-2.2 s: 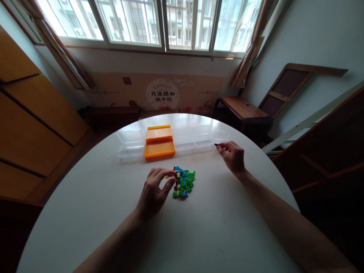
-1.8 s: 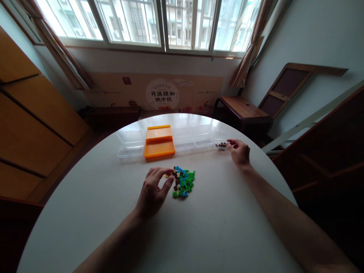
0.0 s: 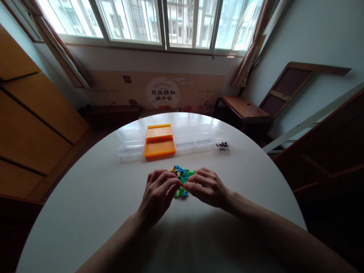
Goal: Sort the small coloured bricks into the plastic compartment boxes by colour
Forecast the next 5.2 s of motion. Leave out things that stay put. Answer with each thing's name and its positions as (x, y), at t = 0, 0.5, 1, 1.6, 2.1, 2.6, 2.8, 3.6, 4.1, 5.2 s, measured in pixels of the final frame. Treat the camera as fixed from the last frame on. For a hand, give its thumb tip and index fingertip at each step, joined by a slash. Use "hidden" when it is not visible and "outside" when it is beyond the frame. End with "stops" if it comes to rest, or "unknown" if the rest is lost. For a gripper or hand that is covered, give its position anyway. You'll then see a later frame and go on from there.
small brown brick: (182, 185) (190, 174) (227, 144) hidden hidden hidden hidden hidden hidden hidden
small brown brick: hidden hidden hidden hidden (176, 183) (181, 182) (181, 183) (198, 162) hidden hidden
left hand: (178, 184)/(179, 186) (179, 185)/(180, 180) (175, 184)/(177, 181) (170, 191)/(175, 190) (176, 183)/(177, 184) (178, 183)/(179, 183) (180, 184)/(179, 183) (176, 183)/(176, 183) (167, 183)/(175, 182) (177, 183)/(178, 185)
right hand: (188, 188)/(188, 190) (195, 176)/(194, 178) (228, 144)/(227, 142) (223, 147)/(221, 144) (210, 154)/(208, 152) (182, 184)/(179, 185) (182, 185)/(179, 186) (199, 163)/(197, 162) (230, 144)/(229, 141) (194, 173)/(192, 171)

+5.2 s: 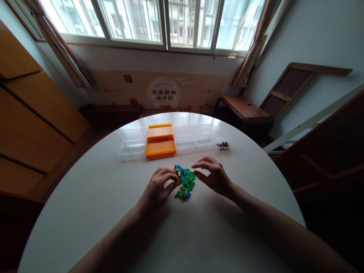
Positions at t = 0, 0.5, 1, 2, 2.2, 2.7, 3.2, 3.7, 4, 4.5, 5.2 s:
small brown brick: (179, 183) (185, 183) (221, 144) hidden hidden hidden hidden hidden hidden hidden hidden
small brown brick: hidden hidden hidden hidden hidden hidden (175, 177) (184, 184) (188, 178) (222, 143) hidden
left hand: (178, 182)/(179, 184) (183, 183)/(183, 185) (179, 180)/(180, 181) (168, 176)/(172, 172) (168, 178)/(172, 176) (170, 178)/(170, 178) (175, 176)/(174, 178) (183, 183)/(181, 186) (175, 177)/(181, 180) (175, 179)/(179, 180) (172, 180)/(175, 177)
right hand: (195, 171)/(193, 169) (187, 185)/(187, 188) (221, 145)/(220, 146) (218, 149)/(215, 148) (218, 149)/(215, 148) (217, 149)/(214, 149) (205, 159)/(203, 159) (186, 186)/(186, 188) (190, 178)/(189, 181) (222, 144)/(223, 144) (223, 144)/(223, 143)

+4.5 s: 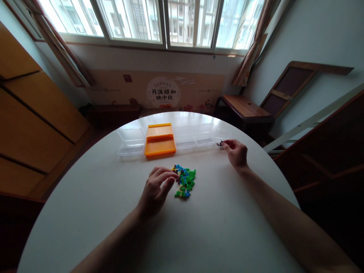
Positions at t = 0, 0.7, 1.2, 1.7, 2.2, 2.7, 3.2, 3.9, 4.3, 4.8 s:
small yellow brick: (173, 180) (173, 180) (172, 180) (181, 182) (190, 172) (210, 139) (202, 142) stops
small yellow brick: hidden hidden hidden hidden hidden (165, 172) (165, 173) (169, 172) (172, 177) (191, 150)
left hand: (174, 179)/(179, 180) (171, 179)/(174, 177) (171, 178)/(172, 180) (178, 182)/(180, 183) (178, 181)/(178, 181) (163, 175)/(166, 172) (159, 173)/(163, 171) (167, 173)/(168, 171) (171, 178)/(170, 177) (168, 176)/(165, 175)
right hand: (222, 143)/(223, 143) (223, 143)/(223, 143) (211, 152)/(210, 152) (186, 183)/(185, 182) (192, 172)/(191, 175) (212, 139)/(211, 141) (208, 137)/(207, 138) (184, 164)/(181, 163) (173, 178)/(171, 178) (190, 150)/(190, 151)

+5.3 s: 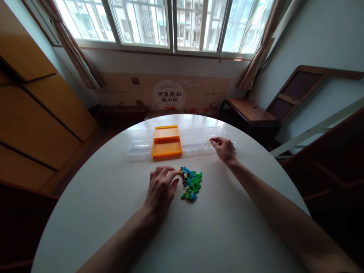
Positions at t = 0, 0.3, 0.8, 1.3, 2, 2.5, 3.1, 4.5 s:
small brown brick: hidden hidden (182, 177) (190, 180) (222, 148) hidden hidden hidden
small brown brick: hidden hidden hidden hidden hidden hidden (181, 178) (205, 163)
left hand: (176, 179)/(181, 174) (176, 178)/(182, 174) (180, 178)/(181, 178) (190, 181)/(188, 181) (186, 178)/(187, 180) (179, 176)/(181, 173) (179, 178)/(181, 181) (190, 176)/(190, 179)
right hand: (211, 141)/(210, 141) (209, 154)/(207, 154) (200, 169)/(197, 168) (192, 181)/(191, 183) (222, 149)/(222, 151) (234, 145)/(233, 145) (224, 150)/(223, 150) (208, 166)/(205, 165)

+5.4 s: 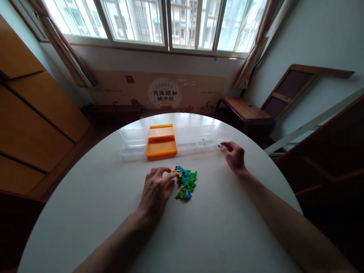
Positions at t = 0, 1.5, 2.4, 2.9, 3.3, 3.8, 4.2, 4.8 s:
small brown brick: hidden hidden (179, 180) (179, 176) (185, 178) (185, 177) (204, 157) hidden
left hand: (172, 180)/(178, 175) (181, 179)/(181, 180) (174, 181)/(179, 178) (178, 178)/(179, 178) (185, 177)/(183, 179) (183, 176)/(184, 180) (180, 177)/(181, 181) (174, 179)/(179, 176)
right hand: (222, 145)/(221, 145) (195, 168)/(195, 170) (223, 146)/(221, 145) (205, 159)/(202, 159) (188, 184)/(187, 181) (188, 180)/(187, 181) (206, 157)/(205, 158) (227, 143)/(225, 141)

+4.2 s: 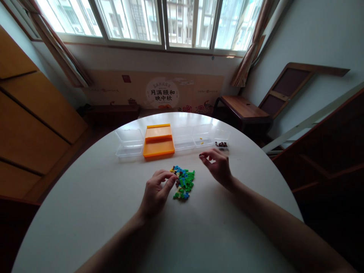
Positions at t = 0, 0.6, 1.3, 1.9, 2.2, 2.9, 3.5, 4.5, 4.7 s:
small brown brick: hidden hidden (178, 182) (183, 180) (183, 181) (220, 144) hidden hidden hidden
left hand: (175, 177)/(177, 181) (170, 180)/(175, 177) (176, 184)/(178, 185) (183, 180)/(183, 182) (183, 181)/(182, 184) (176, 179)/(178, 181) (174, 183)/(176, 180) (179, 180)/(180, 183) (181, 181)/(181, 185)
right hand: (202, 156)/(201, 158) (223, 142)/(222, 140) (218, 146)/(216, 144) (186, 185)/(185, 183) (186, 184)/(185, 184) (220, 144)/(220, 143) (218, 146)/(216, 145) (187, 183)/(185, 182) (188, 184)/(186, 186)

